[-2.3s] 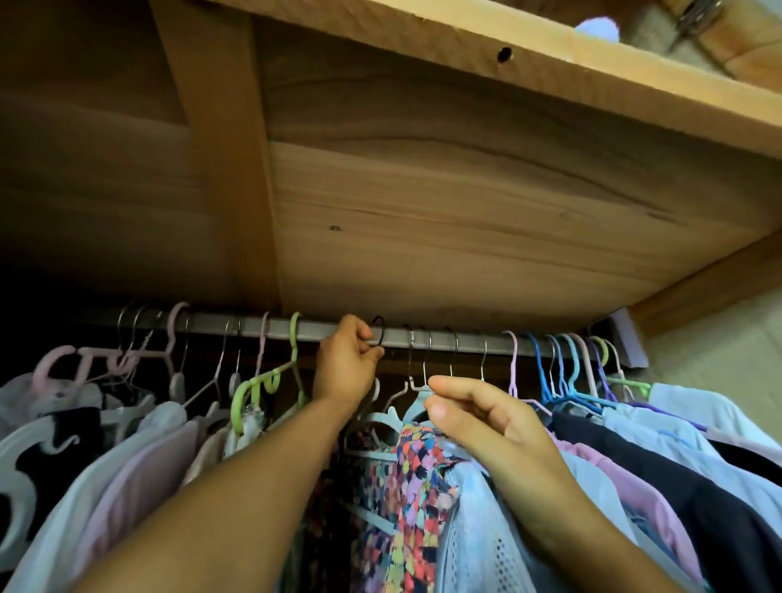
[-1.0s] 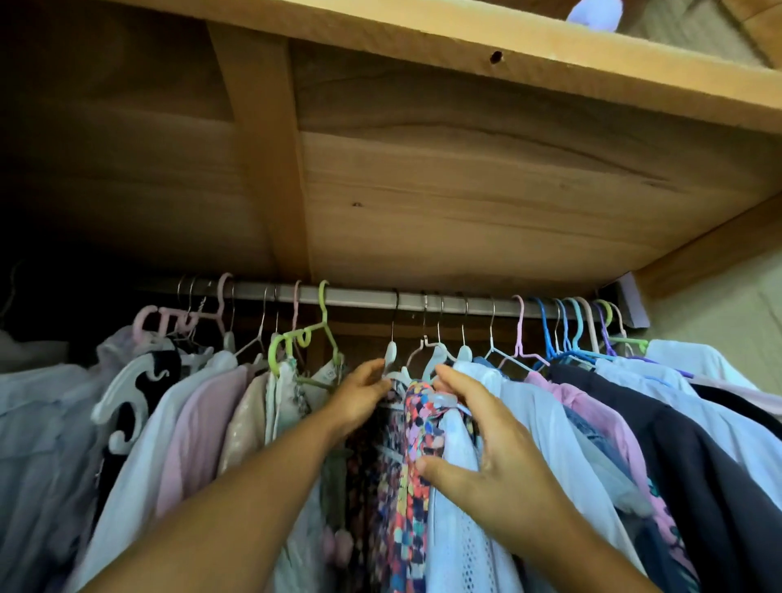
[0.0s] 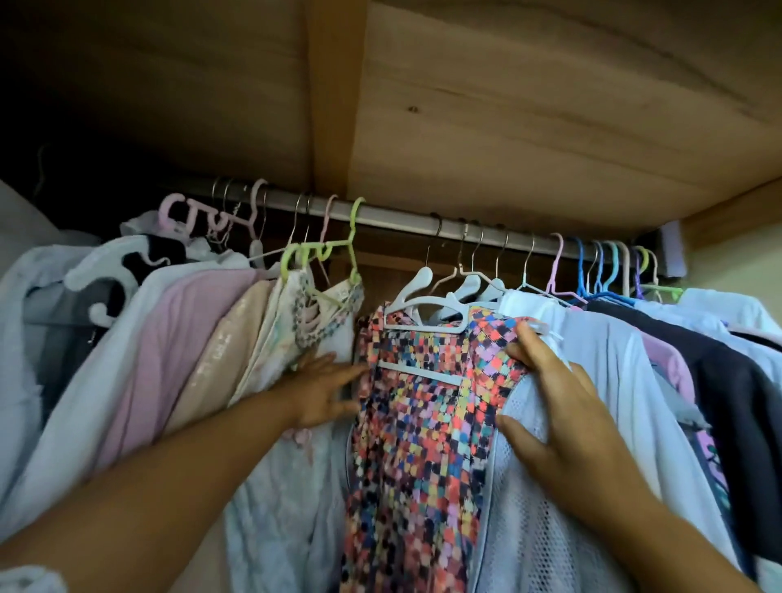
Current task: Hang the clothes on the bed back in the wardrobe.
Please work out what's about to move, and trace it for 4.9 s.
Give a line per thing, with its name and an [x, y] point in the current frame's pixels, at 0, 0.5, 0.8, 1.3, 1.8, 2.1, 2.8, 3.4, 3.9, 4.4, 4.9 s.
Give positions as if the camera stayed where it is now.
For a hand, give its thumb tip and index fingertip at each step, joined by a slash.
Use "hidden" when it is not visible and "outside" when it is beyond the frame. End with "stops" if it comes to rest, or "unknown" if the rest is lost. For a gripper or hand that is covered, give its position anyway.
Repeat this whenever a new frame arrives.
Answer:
left hand: [371, 404]/[367, 359] [393, 467]/[392, 430] [386, 426]/[381, 382] outside unknown
right hand: [488, 418]/[508, 324] [485, 455]/[499, 340] [481, 497]/[513, 365] outside unknown

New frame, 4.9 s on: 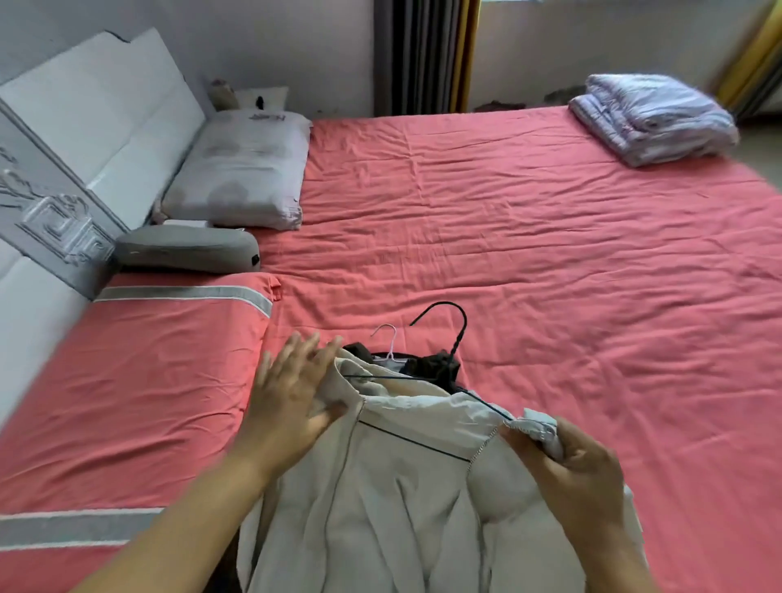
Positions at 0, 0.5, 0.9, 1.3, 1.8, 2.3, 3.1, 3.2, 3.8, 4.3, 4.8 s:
light gray zip jacket on hanger: [415, 501] outside hidden hidden hidden hidden hidden hidden hidden hidden hidden
left hand: [345, 403]/[338, 339] outside unknown

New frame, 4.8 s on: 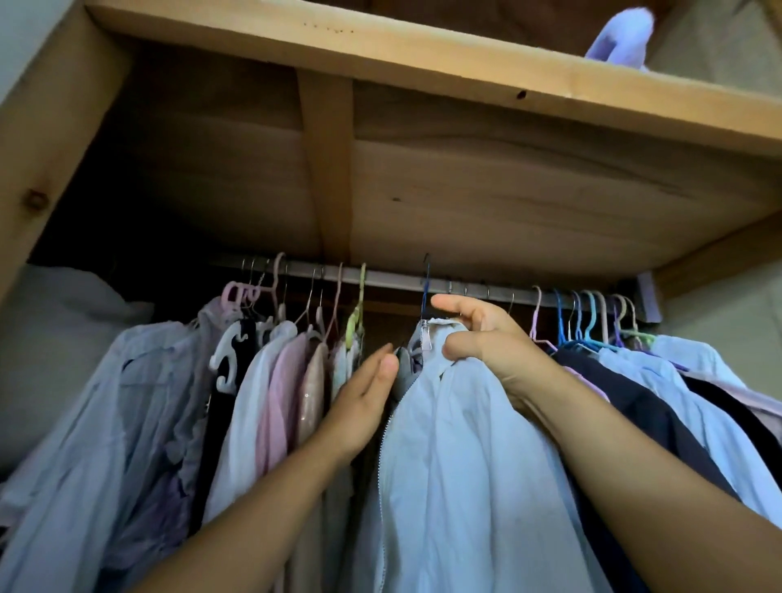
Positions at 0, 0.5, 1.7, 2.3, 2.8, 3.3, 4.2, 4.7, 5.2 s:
light gray zip jacket on hanger: [464, 477] [425, 444] [415, 465] outside [473, 564] [474, 569] [487, 529] [484, 531] outside
left hand: [394, 356]/[399, 338] [387, 333]/[407, 339] [408, 332]/[421, 317] [357, 439]/[372, 417] [295, 446]/[317, 439] [303, 528]/[311, 469] [308, 505]/[292, 513] [307, 554]/[302, 538] outside
right hand: [450, 355]/[427, 304] [418, 335]/[398, 302] [387, 369]/[405, 322] [423, 526]/[382, 461] [507, 576]/[498, 501] [468, 540]/[488, 481] [466, 527]/[485, 502] [451, 548]/[462, 508] outside

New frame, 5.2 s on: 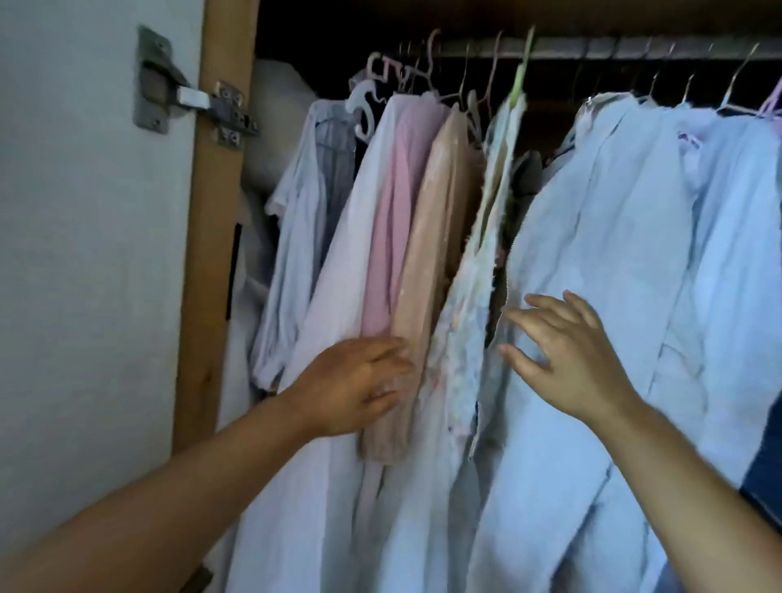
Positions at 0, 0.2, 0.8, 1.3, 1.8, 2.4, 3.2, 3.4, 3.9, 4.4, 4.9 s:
left hand: [398, 394]/[406, 372] [321, 502]/[338, 458] unknown
right hand: [507, 343]/[506, 312] [436, 398]/[439, 368] unknown

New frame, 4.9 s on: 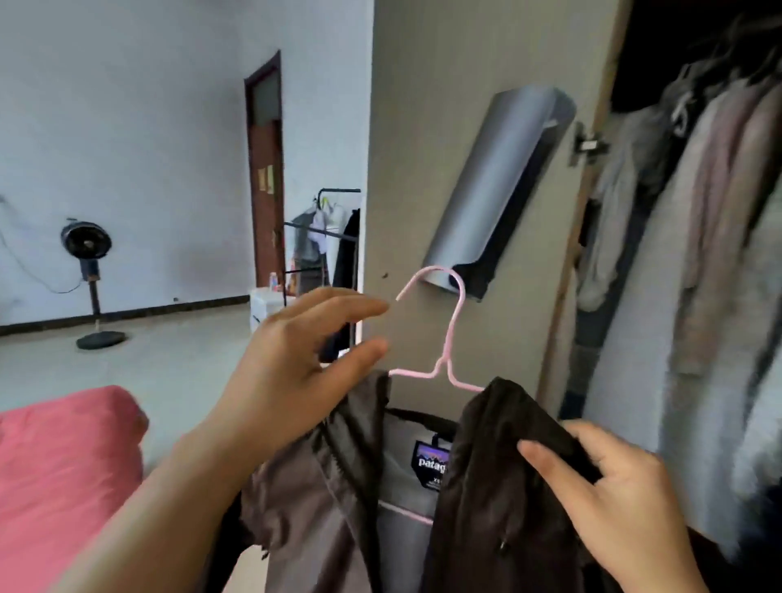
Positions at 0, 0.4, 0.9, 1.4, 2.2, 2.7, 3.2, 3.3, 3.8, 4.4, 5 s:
dark brown jacket on pink hanger: [452, 514] [697, 491] outside outside outside outside outside outside outside outside outside
left hand: [384, 337]/[392, 306] [728, 326]/[739, 295] outside outside outside outside outside outside outside outside outside
right hand: [518, 445]/[527, 437] outside outside outside outside outside outside outside outside outside outside

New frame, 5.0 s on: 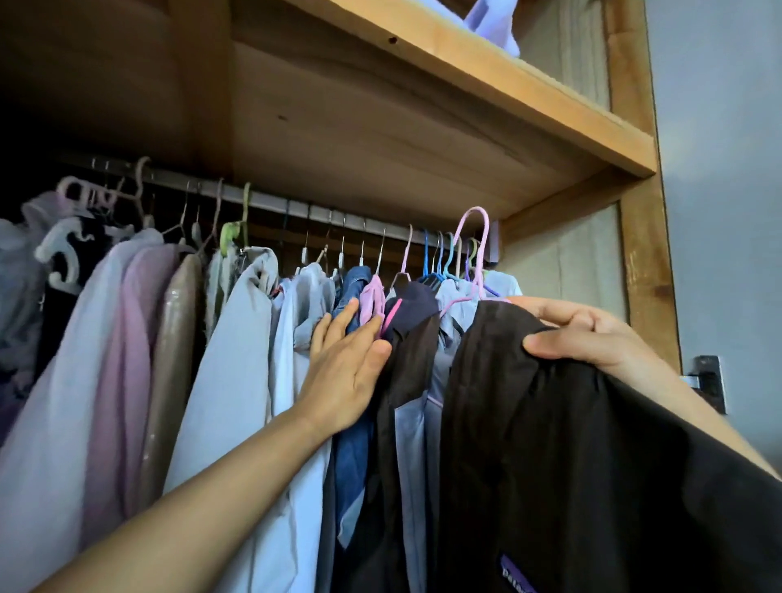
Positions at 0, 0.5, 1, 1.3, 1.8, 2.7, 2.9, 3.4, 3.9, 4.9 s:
dark brown jacket on pink hanger: [501, 459] [548, 477] [518, 421] [485, 400] [473, 361] [442, 335] [443, 342] [420, 358] [397, 375] [412, 412]
left hand: [385, 340]/[384, 312] [379, 328]/[377, 307] [386, 322]/[382, 300] [390, 303]/[393, 268] [398, 229]/[404, 216] [386, 232]/[406, 218] [394, 245]/[405, 221] [411, 263]/[425, 259] [402, 317]/[409, 300] [456, 378]/[447, 320]
right hand: [531, 351]/[491, 308] [576, 370]/[519, 322] [502, 305]/[486, 272] [447, 304]/[438, 286] [437, 264]/[440, 261] [409, 287]/[403, 284] [402, 284]/[397, 271] [388, 315]/[425, 253] [449, 339]/[439, 298] [516, 323]/[454, 312]

